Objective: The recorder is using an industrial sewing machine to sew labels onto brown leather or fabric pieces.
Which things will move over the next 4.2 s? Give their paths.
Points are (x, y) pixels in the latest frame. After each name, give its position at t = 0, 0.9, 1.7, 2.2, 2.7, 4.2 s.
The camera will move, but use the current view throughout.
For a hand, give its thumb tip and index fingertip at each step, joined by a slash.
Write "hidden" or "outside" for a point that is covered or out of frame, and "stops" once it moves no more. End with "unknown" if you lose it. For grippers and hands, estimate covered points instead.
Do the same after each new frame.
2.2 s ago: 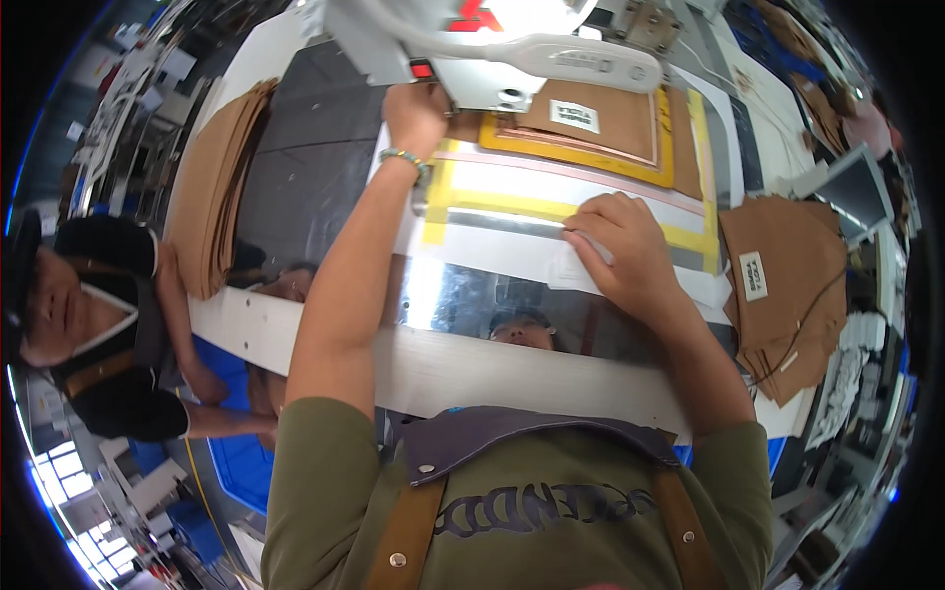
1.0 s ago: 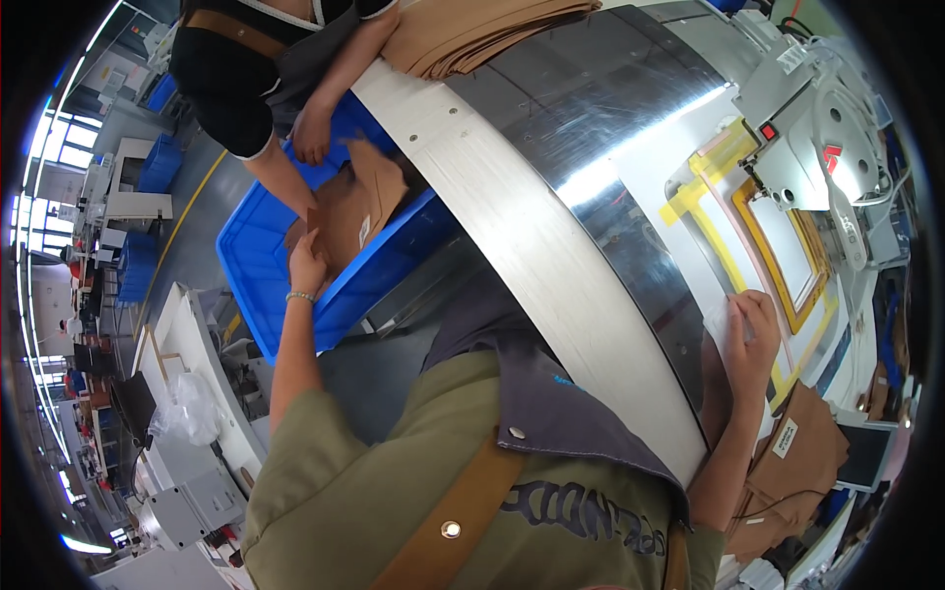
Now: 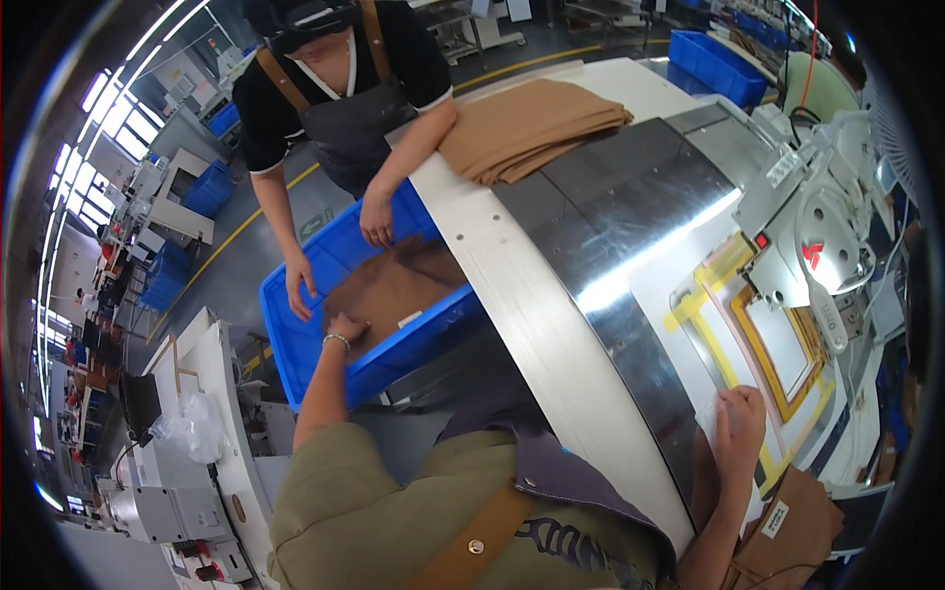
small stack of white strips: (712, 420) (712, 420) (717, 429) (722, 437) (722, 441) (732, 410)
left hand: (368, 321)/(345, 316) (315, 283)/(295, 273) (679, 441)/(728, 412) (682, 440)/(722, 415) (693, 448)/(717, 417) (691, 379)/(728, 382)
right hand: (726, 407)/(729, 395) (727, 413)/(731, 395) (709, 460)/(734, 426) (721, 464)/(745, 444) (717, 465)/(736, 457) (730, 454)/(746, 434)

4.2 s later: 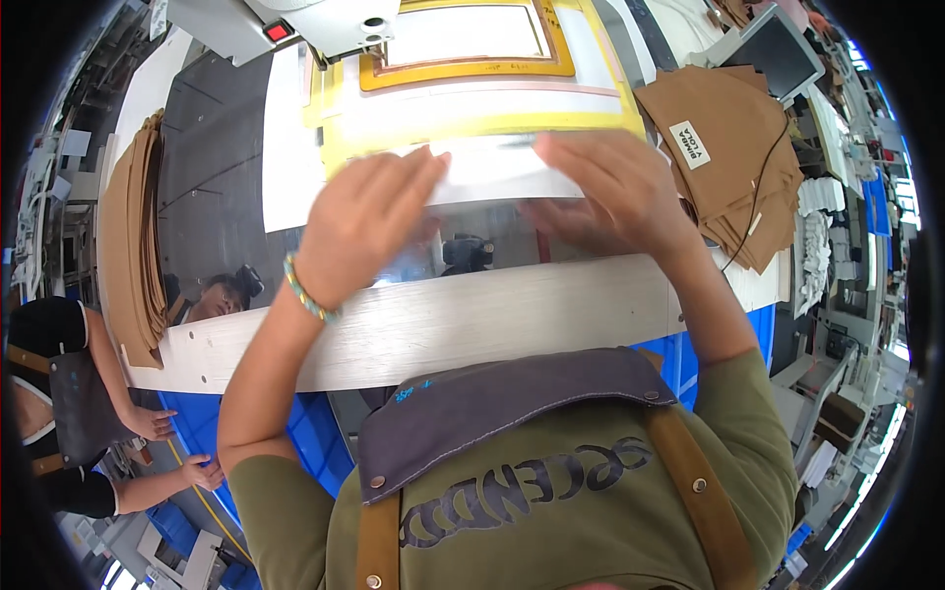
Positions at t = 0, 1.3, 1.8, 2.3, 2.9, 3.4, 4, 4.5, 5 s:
small stack of white strips: (495, 159) (403, 118) (411, 126) (412, 110) (413, 109) (416, 112) (454, 107) (431, 111) (442, 115)
left hand: (419, 197)/(446, 153) (391, 142)/(373, 115) (391, 139)/(377, 122) (386, 121)/(373, 124) (392, 122)/(388, 101) (398, 158)/(398, 126) (405, 154)/(400, 129) (387, 130)/(361, 132) (403, 147)/(406, 124)
right hand: (561, 179)/(545, 150) (430, 113)/(426, 97) (434, 129)/(423, 109) (430, 118)/(424, 100) (431, 117)/(426, 103) (426, 112)/(425, 105) (497, 45)/(497, 51) (443, 108)/(450, 106) (445, 102)/(445, 102)

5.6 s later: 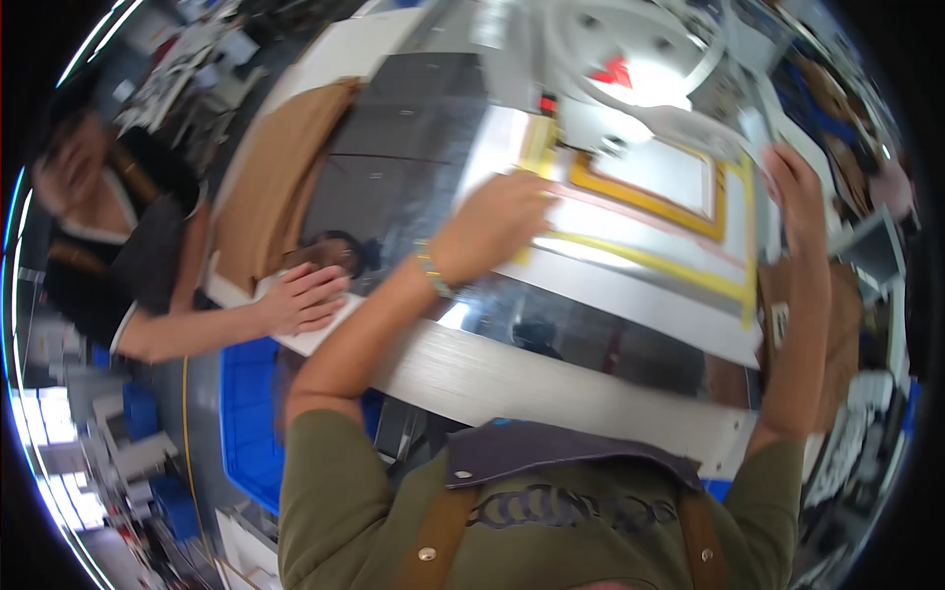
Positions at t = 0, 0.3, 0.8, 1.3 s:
single white strip: (756, 136) (653, 178) (616, 176) (640, 173)
left hand: (541, 228)/(554, 204) (523, 213)/(532, 183) (566, 226)/(563, 177) (561, 216)/(558, 174)
right hand: (767, 154)/(758, 155) (663, 171)/(658, 168) (611, 176)/(607, 169) (683, 182)/(687, 183)

